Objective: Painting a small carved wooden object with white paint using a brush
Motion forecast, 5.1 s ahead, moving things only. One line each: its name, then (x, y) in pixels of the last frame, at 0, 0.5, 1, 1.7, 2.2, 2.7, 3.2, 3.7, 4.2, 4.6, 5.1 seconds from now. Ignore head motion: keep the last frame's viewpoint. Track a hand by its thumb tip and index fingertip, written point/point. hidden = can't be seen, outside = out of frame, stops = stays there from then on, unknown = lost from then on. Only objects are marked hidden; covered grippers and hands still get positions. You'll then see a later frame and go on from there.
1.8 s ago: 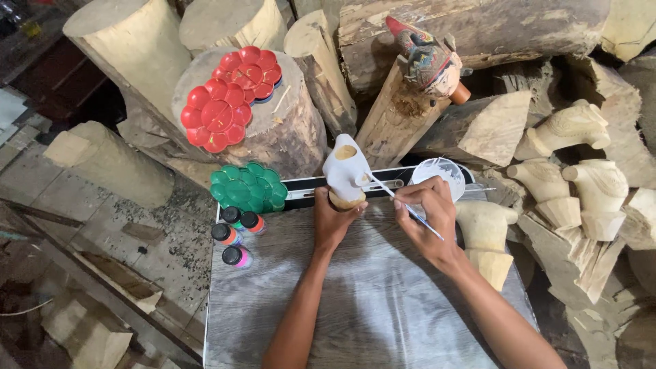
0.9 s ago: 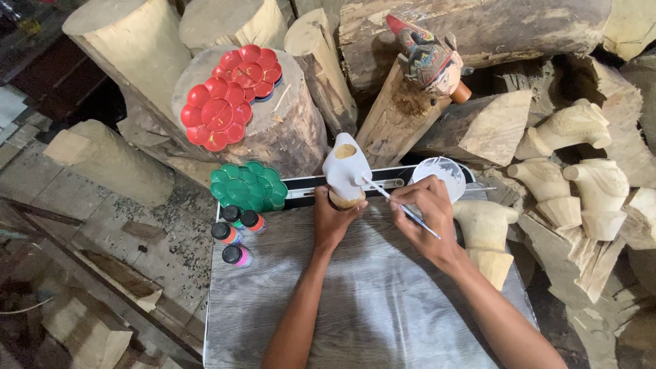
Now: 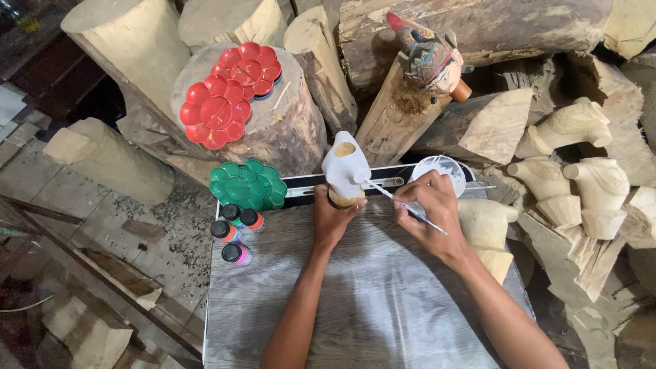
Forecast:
thin white paintbrush: (406, 207) (409, 208) (397, 214) (392, 217) (400, 216) (402, 213) (403, 210) (403, 212) (404, 207) (405, 206) (412, 202)
right hand: (394, 201)/(397, 204) (396, 205)/(396, 206) (385, 207)/(387, 213) (382, 212)/(383, 218) (388, 211)/(390, 215) (391, 208)/(391, 213) (394, 202)/(395, 209) (390, 206)/(394, 211) (392, 203)/(393, 206) (394, 202)/(395, 204) (402, 196)/(404, 198)

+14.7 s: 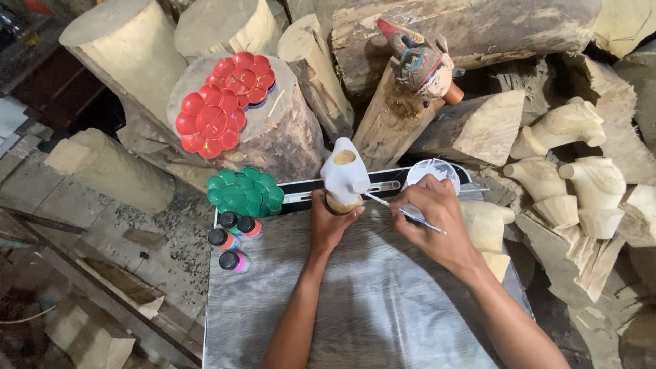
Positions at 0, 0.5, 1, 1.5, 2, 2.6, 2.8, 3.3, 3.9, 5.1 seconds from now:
white-painted carved wooden torso: (343, 175) (341, 175) (338, 181) (347, 183) (342, 183) (334, 178) (334, 182) (356, 190) (352, 195) (351, 183)
thin white paintbrush: (404, 212) (427, 203) (457, 184) (451, 184) (448, 184) (442, 187) (436, 191) (438, 191) (477, 166) (434, 191)
left hand: (363, 208)/(332, 193) (360, 208)/(331, 193) (348, 216)/(331, 193) (344, 220)/(327, 185) (345, 212)/(324, 182) (348, 200)/(324, 184) (348, 204)/(332, 183) (359, 219)/(340, 183) stops
right hand: (393, 212)/(393, 212) (416, 206)/(415, 203) (443, 187)/(447, 188) (450, 191)/(450, 184) (448, 189)/(447, 185) (444, 191)/(444, 188) (437, 194)/(441, 194) (445, 196)/(443, 194) (469, 168)/(470, 170) (438, 196)/(437, 196)

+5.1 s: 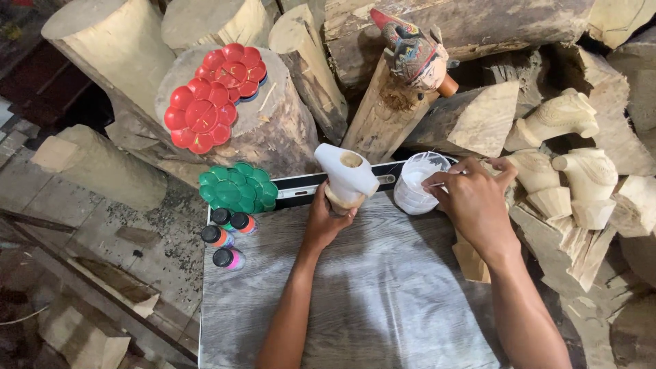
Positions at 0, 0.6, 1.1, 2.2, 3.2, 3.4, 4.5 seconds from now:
white-painted carved wooden torso: (346, 177) (336, 172) (338, 173) (334, 171) stops
thin white paintbrush: (430, 184) (472, 160) (431, 180) (471, 155) (392, 198) stops
left hand: (358, 214)/(335, 179) (348, 204)/(333, 181) (353, 208)/(331, 177) (346, 202)/(335, 182) stops
right hand: (435, 190)/(433, 190) (458, 165)/(460, 163) (437, 187)/(435, 185) (480, 150)/(485, 153) (391, 200)/(391, 197) stops

